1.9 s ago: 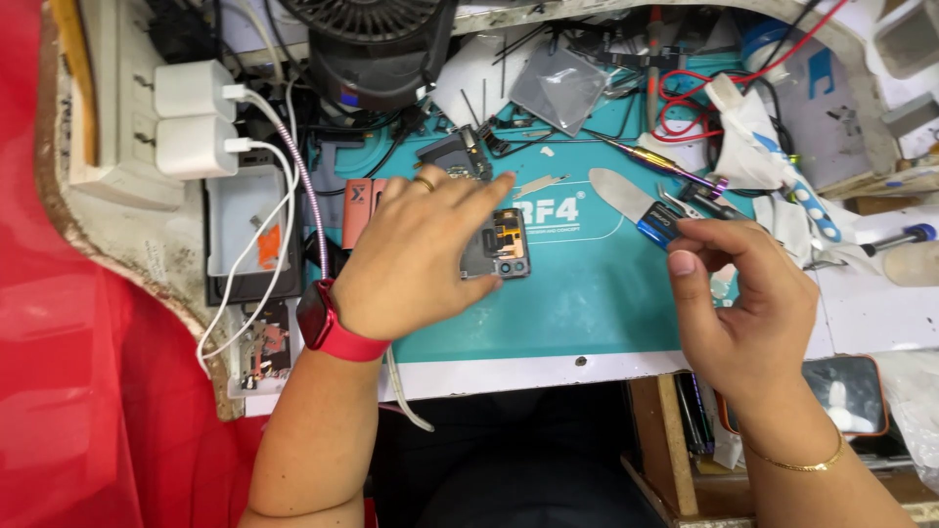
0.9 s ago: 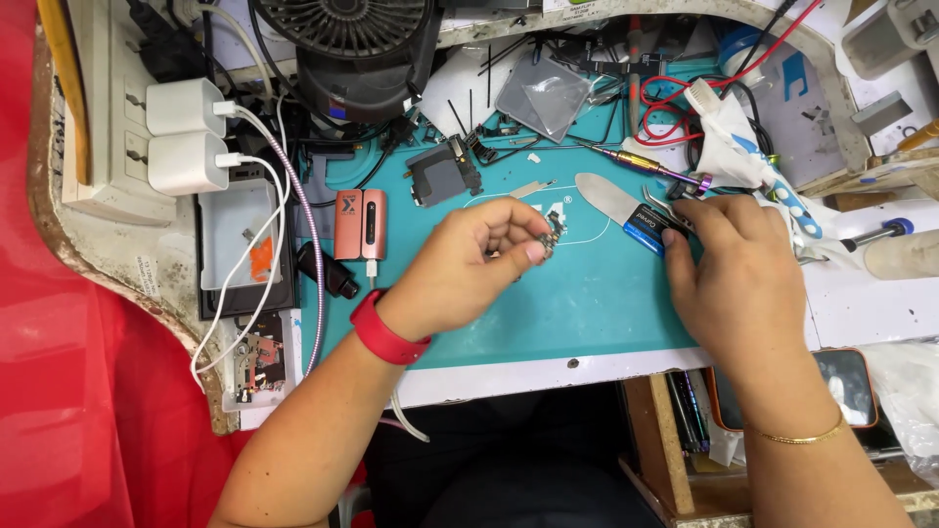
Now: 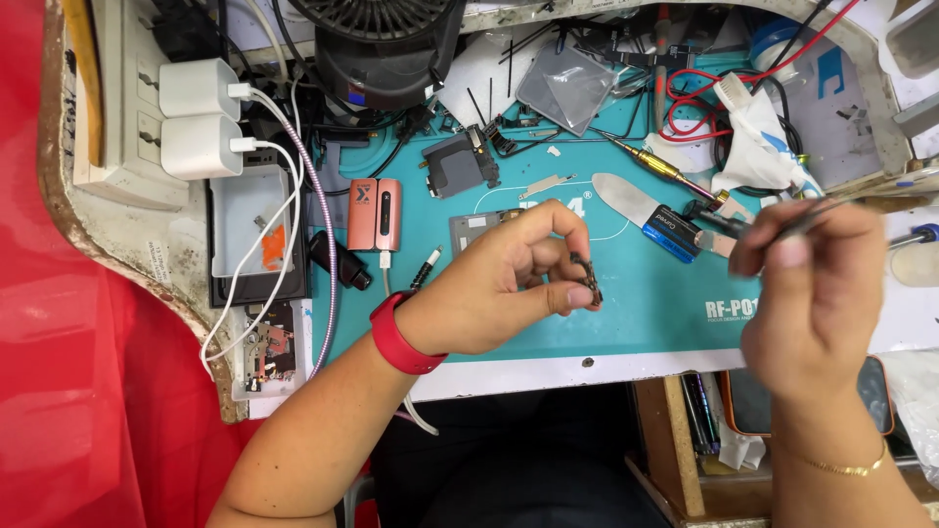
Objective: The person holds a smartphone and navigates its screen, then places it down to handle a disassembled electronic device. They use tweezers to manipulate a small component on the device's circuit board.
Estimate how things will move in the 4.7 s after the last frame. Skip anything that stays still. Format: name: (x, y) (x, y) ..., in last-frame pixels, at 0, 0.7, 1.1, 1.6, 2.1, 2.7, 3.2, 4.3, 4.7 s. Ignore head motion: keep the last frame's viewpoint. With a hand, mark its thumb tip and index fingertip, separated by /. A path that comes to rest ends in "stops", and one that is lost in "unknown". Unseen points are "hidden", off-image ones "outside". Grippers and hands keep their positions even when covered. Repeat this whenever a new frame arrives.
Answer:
curved metal tweezers: (795, 226) (666, 308) (661, 312) (657, 309) (658, 326) (656, 313) (662, 308) (663, 305) (656, 298)
left hand: (583, 291)/(576, 265) (593, 284)/(574, 284) (595, 284)/(601, 290) (595, 286)/(598, 292) (598, 291)/(598, 290) (598, 286)/(595, 291) (598, 286)/(597, 291) (596, 277)/(597, 283) (586, 266)/(595, 278)
right hand: (791, 242)/(792, 230) (683, 327)/(668, 317) (671, 320)/(653, 310) (660, 317)/(651, 306) (660, 331)/(658, 321) (657, 323)/(648, 309) (655, 319)/(642, 306) (663, 314)/(640, 303) (658, 305)/(637, 294)

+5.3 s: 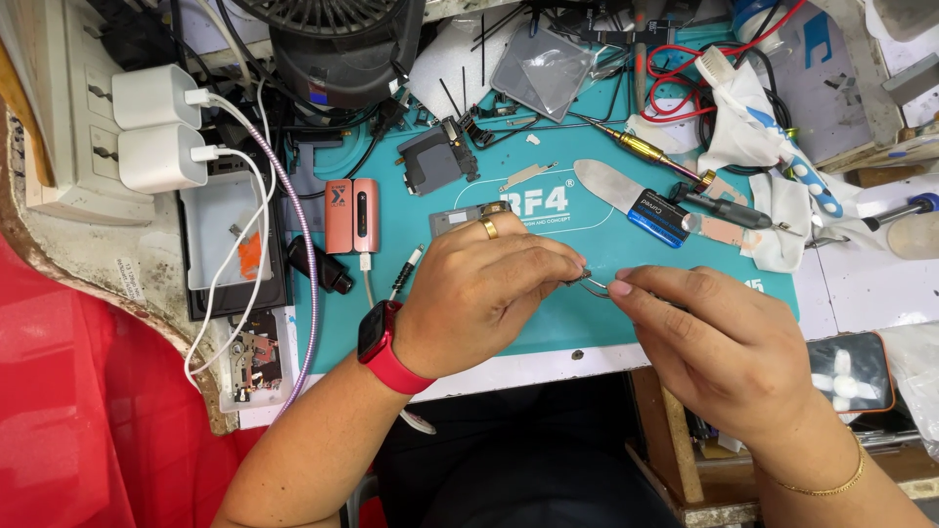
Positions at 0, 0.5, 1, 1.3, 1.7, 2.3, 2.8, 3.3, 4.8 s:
curved metal tweezers: (637, 295) (635, 285) (640, 294) (640, 295) (652, 281) (646, 303) (645, 300) (642, 294) (649, 298)
left hand: (569, 267)/(574, 273) (556, 250)/(566, 262) (558, 254)/(567, 269) (565, 263)/(573, 276) stops
right hand: (643, 305)/(615, 292) (643, 291)/(620, 279) (641, 307)/(622, 291) (647, 302)/(617, 292) (669, 284)/(652, 280) (674, 314)/(632, 302) (665, 312)/(624, 297) (667, 305)/(620, 290) (661, 307)/(626, 297)

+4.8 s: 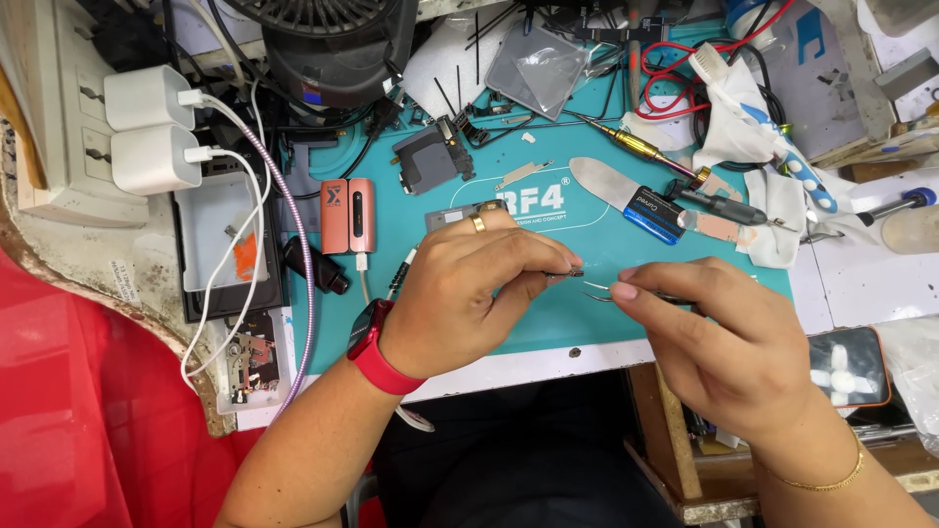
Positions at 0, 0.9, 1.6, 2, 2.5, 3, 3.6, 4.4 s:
small circuit board: (569, 271) (566, 260) (572, 264) (557, 249) (564, 272) (570, 275) (558, 251) (571, 273)
curved metal tweezers: (643, 295) (631, 276) (635, 286) (653, 264) (649, 297) (642, 296) (659, 268) (640, 290)
left hand: (559, 263)/(564, 269) (545, 247)/(560, 261) (555, 256)/(562, 267) (537, 242)/(553, 253) (554, 259)/(557, 274) (560, 265)/(562, 277) (544, 244)/(555, 253) (557, 259)/(565, 275)
right hand: (655, 304)/(620, 294) (662, 281)/(608, 272) (657, 293)/(608, 280) (673, 272)/(628, 256) (666, 303)/(631, 293) (661, 306)/(620, 296) (680, 273)/(635, 266) (663, 299)/(617, 289)

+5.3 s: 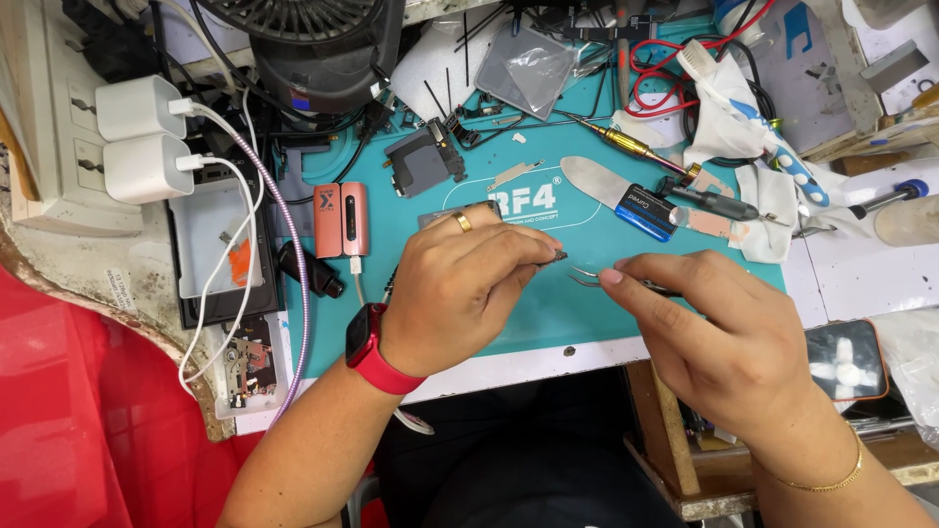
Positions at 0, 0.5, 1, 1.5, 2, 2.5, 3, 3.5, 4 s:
small circuit board: (556, 257) (558, 262) (555, 256) (555, 258) (476, 192) (417, 143) hidden hidden hidden
curved metal tweezers: (631, 283) (626, 278) (638, 274) (628, 270) (726, 199) (728, 198) (753, 183) (753, 186) hidden
disassembled grey phone body: (456, 216) (456, 216) (456, 216) (456, 216) (456, 216) (456, 216) (463, 241) (463, 236) (462, 132)
left hand: (540, 250)/(551, 258) (545, 255)/(552, 264) (539, 247)/(550, 257) (534, 245)/(550, 263) (410, 174)/(415, 149) (383, 189)/(406, 125) (476, 284)/(444, 224) (472, 280)/(441, 208) (412, 133)/(435, 95)
right hand: (651, 289)/(608, 277) (656, 284)/(603, 276) (660, 281)/(618, 269) (658, 276)/(607, 265) (739, 207)/(722, 175) (736, 206)/(713, 170) (756, 195)/(740, 160) (753, 197)/(737, 163) (787, 214)/(750, 192)

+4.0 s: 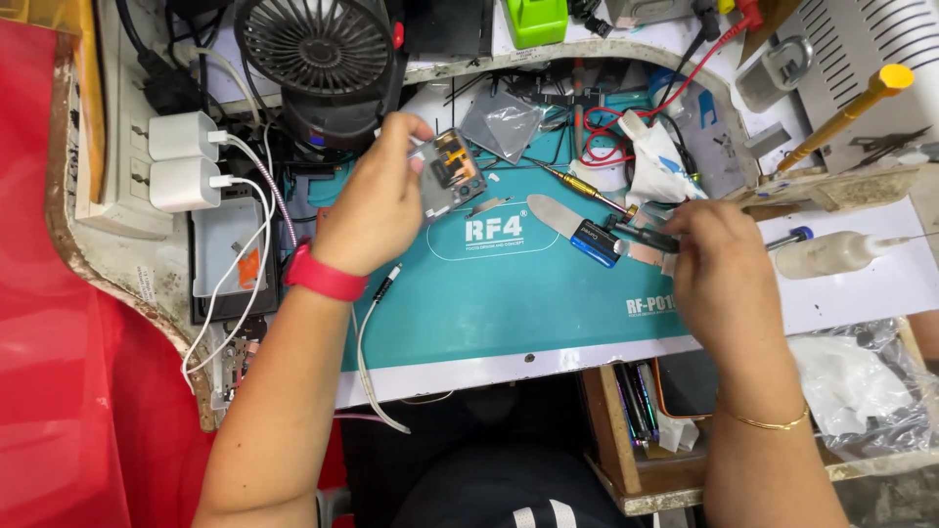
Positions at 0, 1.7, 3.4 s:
short white USB cable: (362, 374) (305, 370) (326, 382)
left hand: (407, 170)/(428, 142) (326, 391)/(329, 365) (462, 425)/(469, 398)
right hand: (703, 248)/(674, 230) outside outside

